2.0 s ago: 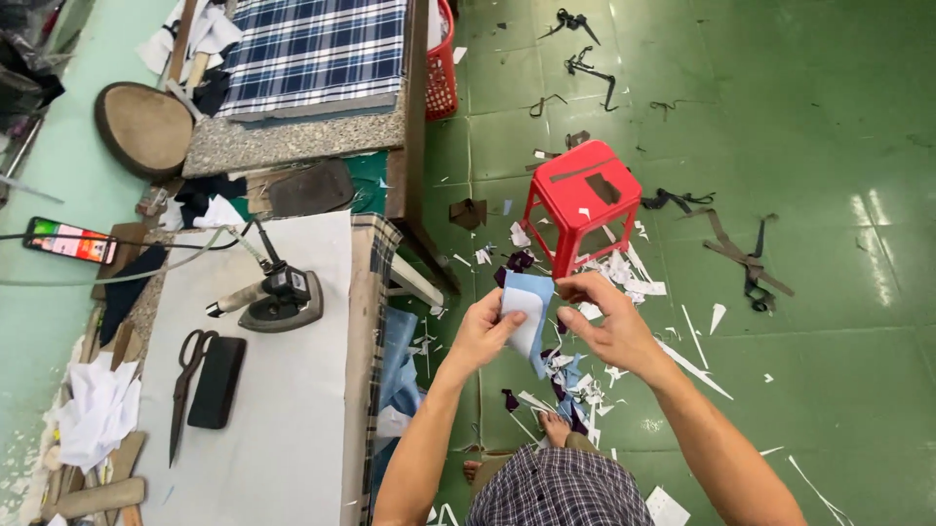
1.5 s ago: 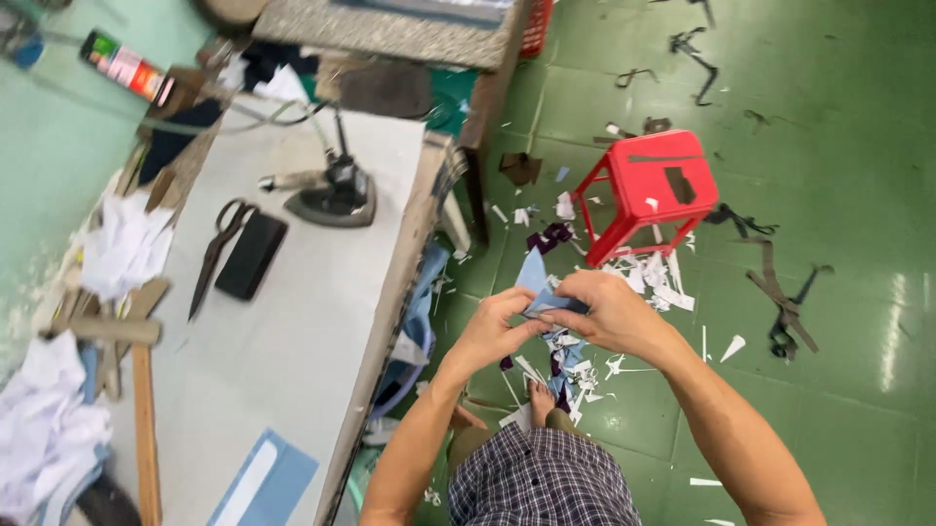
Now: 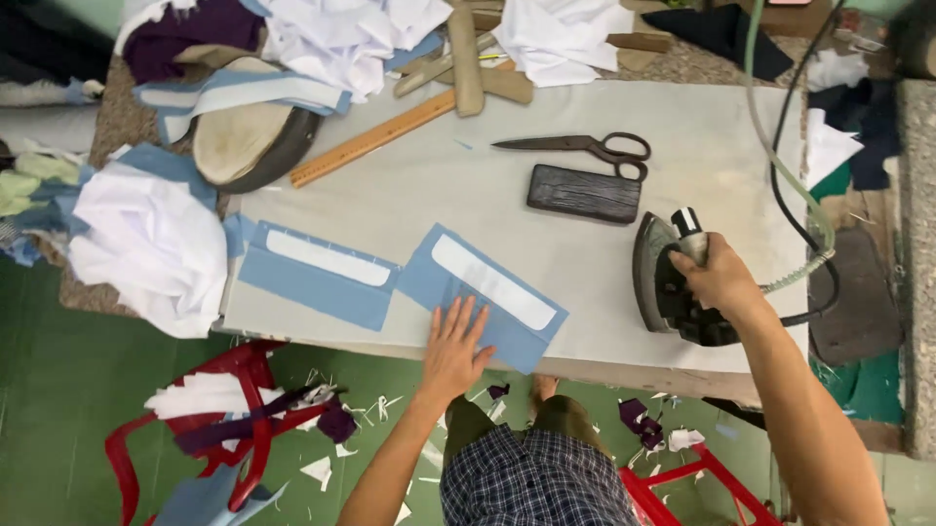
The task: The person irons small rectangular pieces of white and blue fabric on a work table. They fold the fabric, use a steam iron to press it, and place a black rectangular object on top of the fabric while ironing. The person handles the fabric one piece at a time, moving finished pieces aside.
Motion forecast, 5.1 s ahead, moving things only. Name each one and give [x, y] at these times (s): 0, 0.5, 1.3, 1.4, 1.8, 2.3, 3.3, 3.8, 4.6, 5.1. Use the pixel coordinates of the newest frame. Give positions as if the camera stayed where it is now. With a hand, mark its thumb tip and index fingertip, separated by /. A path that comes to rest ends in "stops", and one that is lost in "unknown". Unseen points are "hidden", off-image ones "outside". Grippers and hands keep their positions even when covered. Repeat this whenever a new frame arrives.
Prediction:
steam iron: [677, 278] [510, 269] [563, 300] [583, 307] [655, 317] [656, 309] [615, 324] [621, 336] [598, 317] [597, 318]
left hand: [498, 346]/[490, 307] [377, 307]/[355, 274] [399, 413]/[396, 376] [415, 420]/[417, 391] [524, 370]/[524, 339] [540, 339]/[542, 331] [534, 334]/[552, 323] [529, 328]/[542, 322] [513, 315]/[525, 303] [499, 293]/[508, 282]
right hand: [667, 258]/[697, 248] [483, 266]/[501, 247] [535, 296]/[552, 284] [555, 301]/[574, 290] [632, 306]/[659, 291] [649, 313]/[669, 285] [594, 310]/[615, 293] [594, 348]/[605, 323] [569, 323]/[582, 304] [571, 327]/[582, 305]

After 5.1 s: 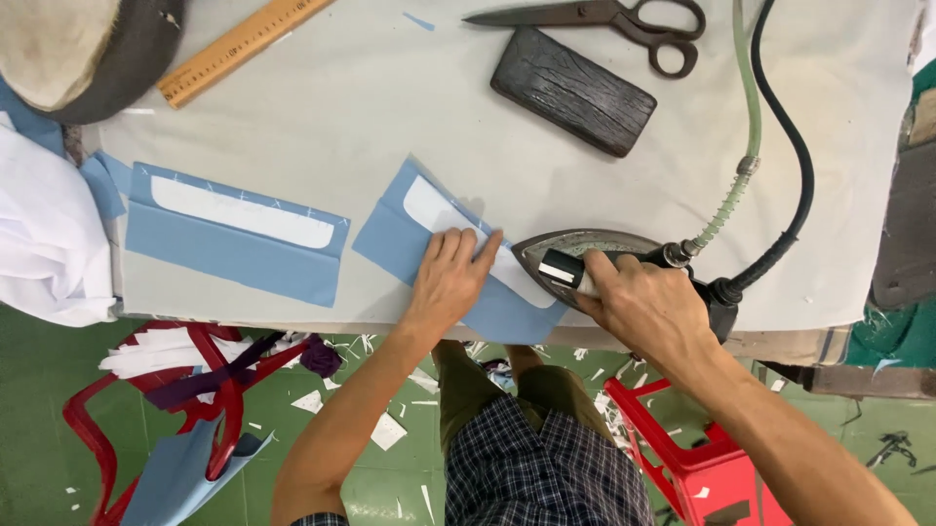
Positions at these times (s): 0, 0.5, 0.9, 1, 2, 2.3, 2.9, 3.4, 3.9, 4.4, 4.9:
blue fabric piece with white strip: [461, 257] [470, 261] [480, 270] [480, 270] [485, 269] [479, 264] [461, 258] [465, 275] stops
steam iron: [617, 281] [595, 260] [603, 258] [602, 255] [589, 255] [595, 258] [590, 256] [576, 245] [559, 234] [574, 250] [569, 253]
left hand: [487, 250]/[499, 234] [483, 232]/[484, 211] [556, 154]/[584, 107] [556, 131]/[586, 93] [454, 261]/[439, 225] [458, 258]/[443, 227] [469, 233]/[479, 212] [474, 164]/[483, 134] [551, 81]/[578, 34] [355, 224]/[367, 214] [337, 257]/[340, 247]
right hand: [584, 297]/[600, 267] [553, 278]/[577, 256] [539, 279]/[568, 258] [542, 280]/[560, 254] [548, 279]/[550, 240] [556, 284]/[554, 251] [551, 277]/[560, 234] [528, 259]/[554, 243] [537, 226]/[536, 221] [508, 269]/[551, 249] [538, 266]/[541, 218]

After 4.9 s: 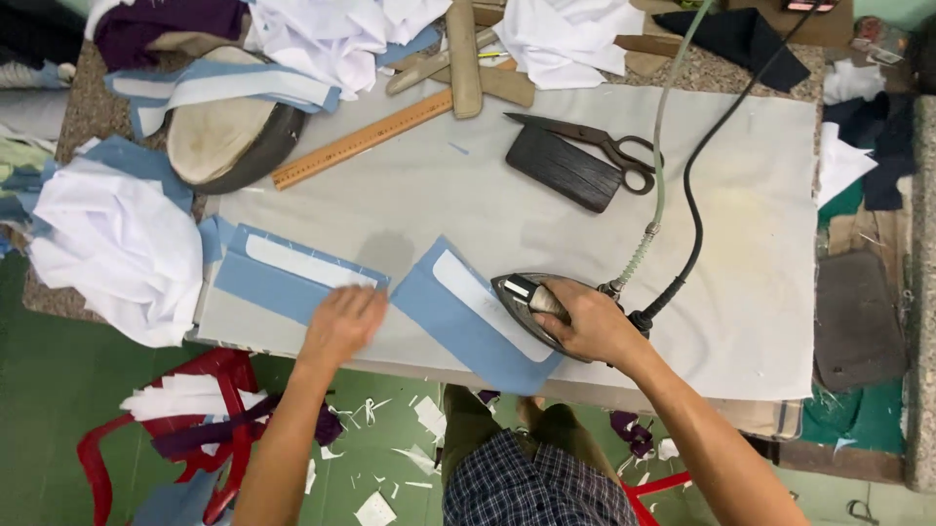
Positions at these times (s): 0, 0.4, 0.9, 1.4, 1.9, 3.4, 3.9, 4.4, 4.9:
steam iron: [563, 311] [567, 306] [564, 298] [558, 300] [558, 298] [545, 288] [533, 286] [535, 277] [529, 277]
left hand: [380, 304]/[383, 296] [468, 284]/[473, 269] [479, 297]/[482, 278] [477, 301]/[476, 283] [467, 286]/[475, 267] [416, 284]/[406, 262] [458, 273]/[460, 253] [459, 286]/[458, 264] [453, 273]/[454, 253]
right hand: [538, 316]/[542, 282] [530, 313]/[545, 282] [525, 296]/[551, 272] [518, 302]/[540, 285] [519, 303]/[539, 284] [515, 305]/[517, 277] [585, 333]/[559, 304] [505, 283]/[526, 261] [493, 283]/[515, 263]

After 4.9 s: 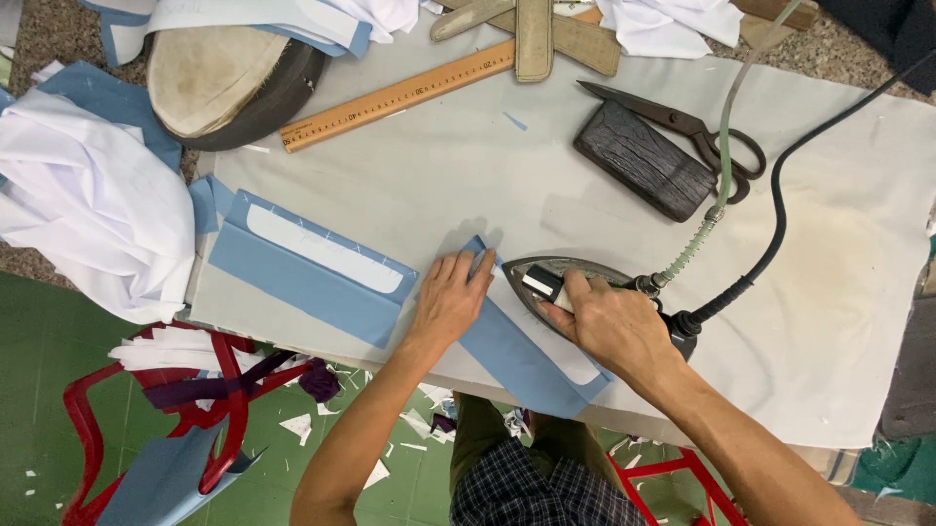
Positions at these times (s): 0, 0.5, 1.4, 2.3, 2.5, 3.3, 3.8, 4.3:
steam iron: [592, 302] [588, 293] [581, 285] [555, 270] [559, 266] [555, 268] [560, 280] [551, 276]
black rectangular block: [643, 161] [643, 161] [643, 161] [643, 161] [643, 161] [567, 143] [420, 157] [386, 263]
left hand: [491, 275]/[495, 252] [493, 286]/[495, 259] [498, 302]/[489, 252] [479, 284]/[461, 225] [506, 181]/[503, 123] [520, 175]/[547, 147] [420, 194]/[410, 150] [405, 290]/[382, 258]
right hand: [548, 305]/[573, 280] [544, 294]/[574, 270] [536, 287]/[568, 265] [506, 270]/[537, 259] [500, 269]/[534, 257] [494, 272]/[516, 245] [512, 277]/[525, 240] [506, 279]/[543, 263]

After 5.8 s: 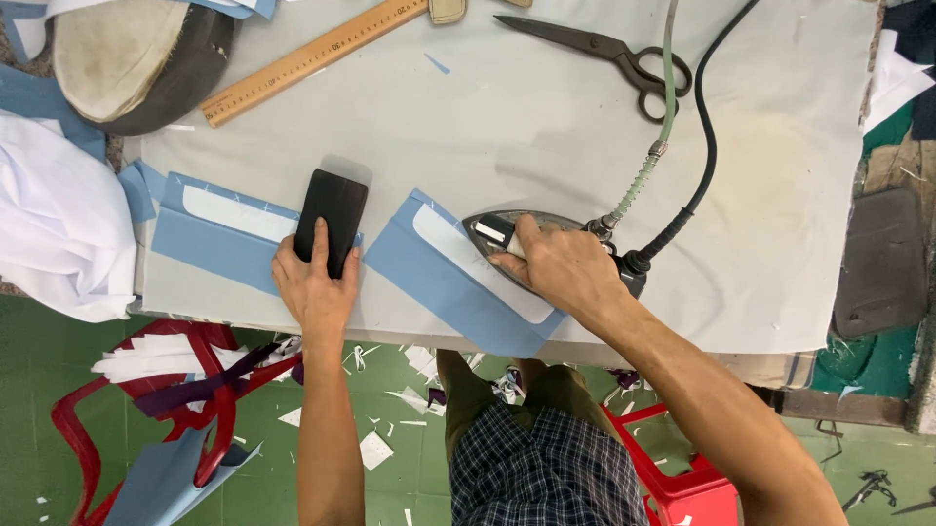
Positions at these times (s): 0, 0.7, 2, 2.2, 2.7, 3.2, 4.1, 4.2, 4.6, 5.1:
steam iron: [548, 254] [562, 264] [723, 370] [769, 325] [691, 256] [677, 252] [542, 235] stops
black rectangular block: [331, 222] [330, 222] [532, 283] [566, 295] [475, 76] stops
left hand: [354, 246]/[322, 219] [355, 247]/[322, 218] [518, 307]/[553, 279] [545, 314]/[586, 293] [508, 266]/[516, 250] [513, 307]/[517, 295] [454, 282]/[455, 268] [453, 281]/[454, 268] [438, 182]/[442, 155] [547, 60]/[573, 28]
right hand: [498, 262]/[529, 238] [511, 268]/[544, 249] [684, 355]/[708, 335] [734, 302]/[769, 290] [650, 230]/[691, 222] [689, 291]/[697, 257] [495, 229]/[523, 203] [487, 238]/[514, 210] [482, 250]/[516, 227] [480, 250]/[516, 229]

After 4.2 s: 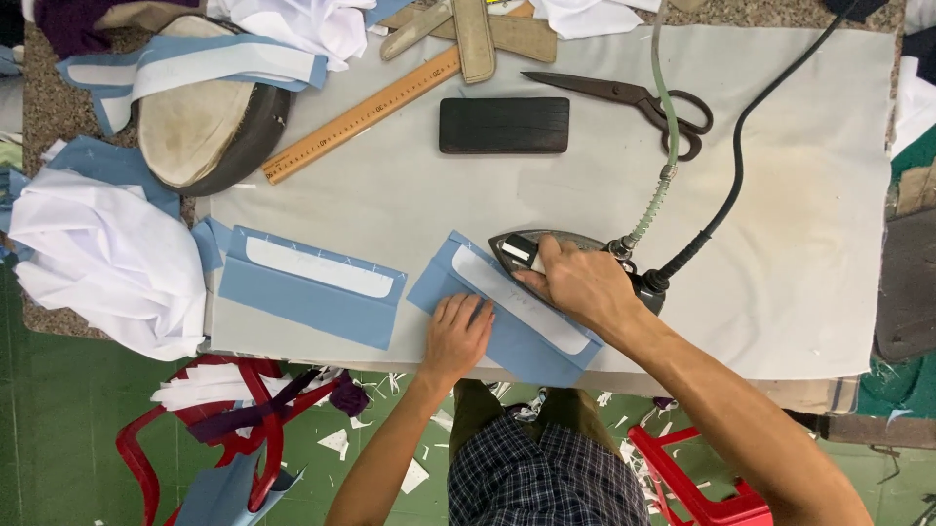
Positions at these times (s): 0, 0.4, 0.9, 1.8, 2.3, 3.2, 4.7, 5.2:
steam iron: [570, 273] [571, 273] [573, 273] [572, 279] [568, 277] [543, 263] [525, 252] [518, 251]
black rectangular block: [505, 126] [505, 126] [505, 126] [505, 126] [505, 126] [505, 126] [360, 266] [356, 271]
left hand: [491, 314]/[492, 302] [477, 227]/[480, 203] [581, 137]/[603, 109] [470, 291]/[464, 265] [484, 280]/[472, 243] [479, 278]/[463, 243] [380, 293]/[358, 263] [380, 290]/[346, 267]
right hand: [524, 275]/[548, 248] [520, 287]/[550, 264] [517, 286]/[551, 265] [525, 286]/[543, 256] [528, 281]/[552, 261] [504, 265]/[535, 252] [493, 256]/[520, 240] [479, 252]/[511, 238]

